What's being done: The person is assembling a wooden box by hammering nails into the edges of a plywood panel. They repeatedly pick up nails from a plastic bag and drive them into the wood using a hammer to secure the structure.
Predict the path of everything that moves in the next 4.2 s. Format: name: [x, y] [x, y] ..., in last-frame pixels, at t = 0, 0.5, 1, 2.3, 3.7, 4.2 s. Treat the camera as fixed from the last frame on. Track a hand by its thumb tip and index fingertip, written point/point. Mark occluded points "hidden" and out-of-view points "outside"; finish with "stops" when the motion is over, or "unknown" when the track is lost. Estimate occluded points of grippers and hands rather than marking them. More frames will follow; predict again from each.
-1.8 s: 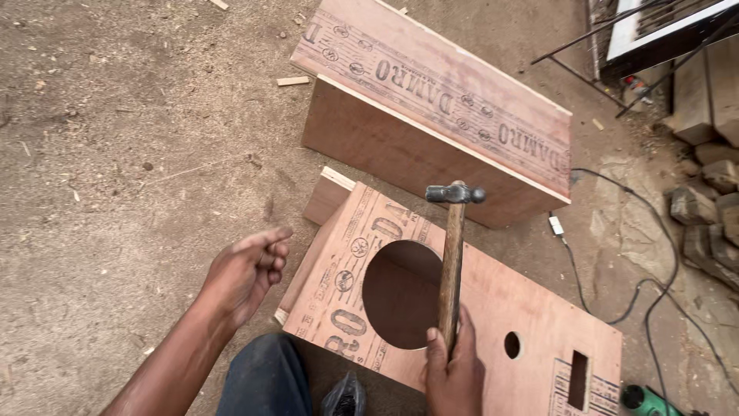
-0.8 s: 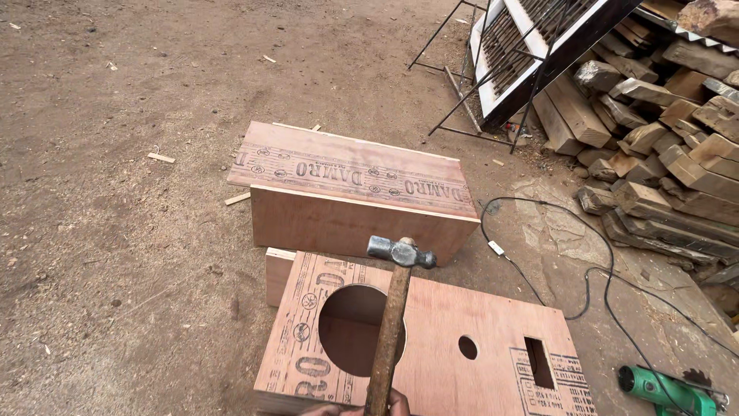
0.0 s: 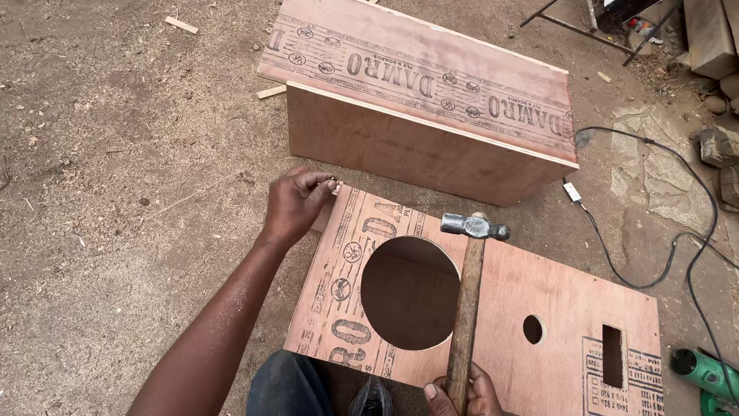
ball-peen hammer with wooden handle: [466, 303] [452, 301] [396, 239] [429, 201] outside outside
left hand: [332, 187]/[332, 184] [342, 184]/[342, 183] [347, 193]/[347, 187] [315, 175]/[328, 176] unknown
right hand: [436, 378]/[460, 364] [430, 372]/[453, 351] [410, 307]/[421, 257] [424, 290]/[451, 249] outside outside

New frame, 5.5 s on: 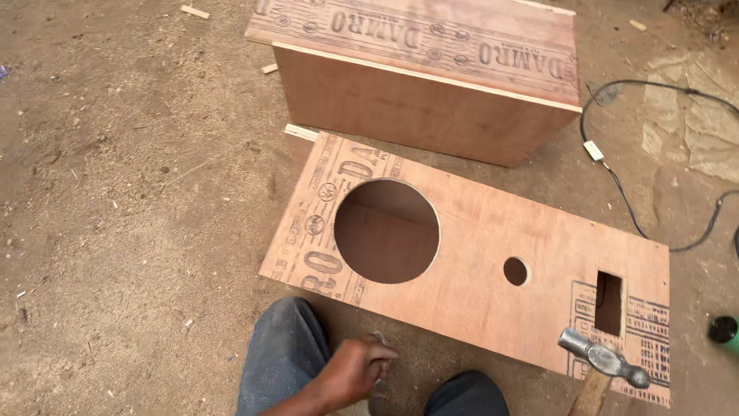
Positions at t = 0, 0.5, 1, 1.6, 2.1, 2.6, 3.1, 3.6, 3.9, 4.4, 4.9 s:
ball-peen hammer with wooden handle: hidden hidden [502, 326] [474, 303] [361, 203] [392, 169] [393, 161] [514, 159] [384, 169] [458, 170] [348, 204]
left hand: [377, 369]/[394, 358] [287, 163]/[292, 160] [304, 149]/[301, 131] [305, 155]/[303, 143] [306, 160]/[302, 131] [298, 182]/[290, 158] [292, 192]/[296, 174] [295, 191]/[278, 159] [300, 193]/[279, 159] [297, 189]/[277, 158] [299, 194]/[262, 166]

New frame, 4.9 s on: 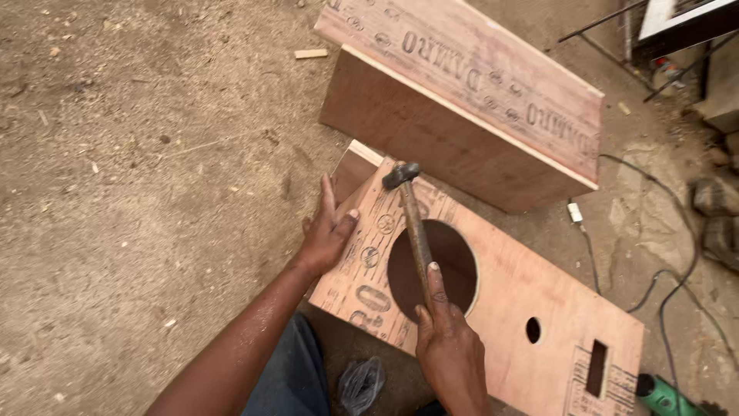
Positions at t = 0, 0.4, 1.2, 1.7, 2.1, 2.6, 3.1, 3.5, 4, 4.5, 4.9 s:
ball-peen hammer with wooden handle: [417, 239] [561, 326] [568, 396] stops
small metal nail: hidden hidden hidden hidden hidden hidden hidden outside [317, 362] [353, 210] [352, 176]
left hand: [362, 215]/[325, 177] [328, 253]/[321, 214] [326, 297]/[325, 287] [295, 298]/[294, 282] [354, 263]/[350, 241] [350, 367]/[349, 343] [352, 406]/[372, 414] outside [317, 363]/[324, 366] [350, 218]/[350, 218] [354, 175]/[352, 177]
right hand: [433, 312]/[455, 269] [547, 391]/[570, 362] [372, 384]/[374, 377] [373, 384]/[372, 377] [402, 351]/[400, 349] [423, 388]/[418, 382] outside outside [434, 192]/[430, 190] [448, 192]/[445, 167] [504, 258]/[508, 249]

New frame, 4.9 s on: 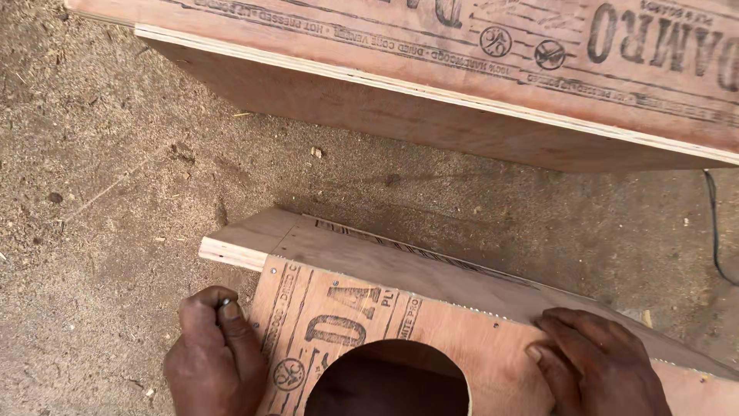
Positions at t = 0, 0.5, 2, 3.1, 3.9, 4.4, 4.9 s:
small metal nail: [225, 302] [235, 315] [217, 325] hidden hidden hidden hidden
left hand: [227, 303]/[228, 299] [230, 312]/[238, 309] [217, 324]/[223, 324] [212, 337]/[200, 332] [199, 404]/[217, 384] [213, 381]/[211, 360] outside
right hand: [530, 347]/[540, 319] [389, 308]/[388, 284] [470, 346]/[479, 318] outside outside outside outside

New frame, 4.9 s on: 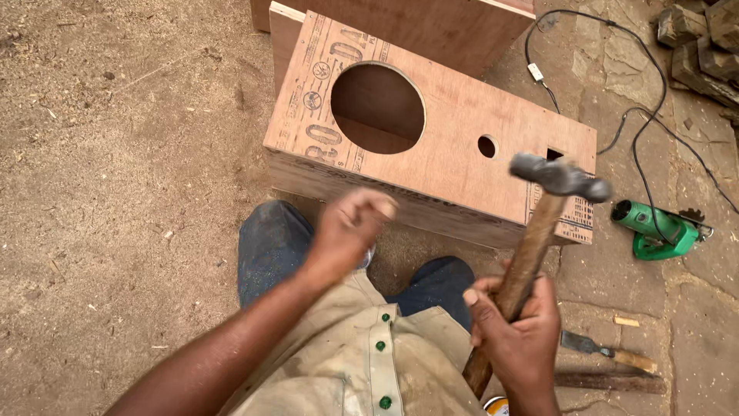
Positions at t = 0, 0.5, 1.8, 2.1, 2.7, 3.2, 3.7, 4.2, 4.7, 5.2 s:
ball-peen hammer with wooden handle: [525, 266] [676, 390] [645, 376] [631, 365] [640, 291] [681, 304] [682, 315] [688, 298] outside outside
small metal nail: hidden [593, 354] [601, 224] [599, 226] [601, 229] [603, 230] hidden hidden hidden hidden
left hand: [379, 214]/[387, 211] [587, 362]/[589, 356] [598, 228]/[597, 226] [596, 229]/[595, 227] [594, 230]/[595, 228] [595, 234]/[598, 230] [572, 242]/[580, 212] [570, 245]/[578, 211] [563, 241]/[578, 203] [563, 240]/[575, 202]
right hand: [476, 296]/[501, 270] [588, 373]/[631, 367] [573, 384]/[567, 389] [567, 378]/[558, 384] [602, 343]/[632, 320] [626, 350]/[665, 338] [633, 362]/[676, 352] [643, 349]/[689, 335] [686, 379]/[738, 388] [656, 362]/[721, 379]

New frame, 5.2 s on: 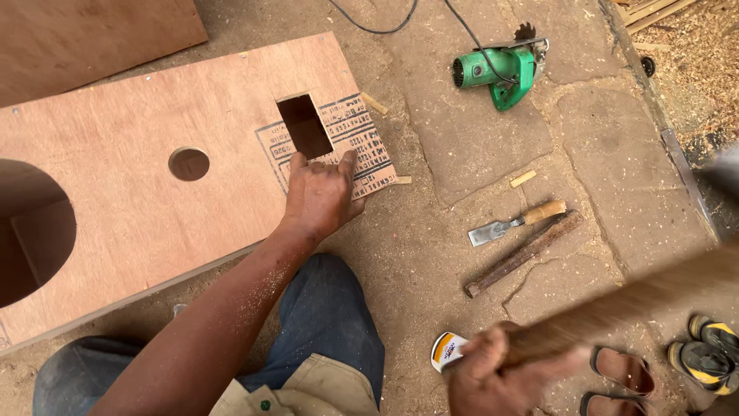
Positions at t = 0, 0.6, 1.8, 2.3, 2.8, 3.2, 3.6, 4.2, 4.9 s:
ball-peen hammer with wooden handle: [612, 306] [450, 229] [381, 311] [395, 328] [420, 323] [423, 324] [412, 298] [394, 288] [425, 286]
small metal nail: hidden hidden [293, 360] [311, 265] [323, 201] [323, 202] [325, 201] [327, 205] [326, 208]
left hand: [360, 208]/[347, 157] [357, 211]/[345, 158] [298, 374]/[335, 357] [320, 393]/[327, 384] [317, 208]/[321, 200] [318, 206]/[323, 199] [320, 209]/[324, 202] [318, 214]/[325, 205] [315, 217]/[324, 207]
right hand: [481, 323]/[543, 313] [439, 313]/[468, 281] [304, 397]/[337, 367] [348, 386]/[371, 360] [384, 369]/[401, 348] [392, 365]/[405, 345] [399, 358]/[426, 319] [390, 360]/[420, 309] [401, 361]/[439, 320]

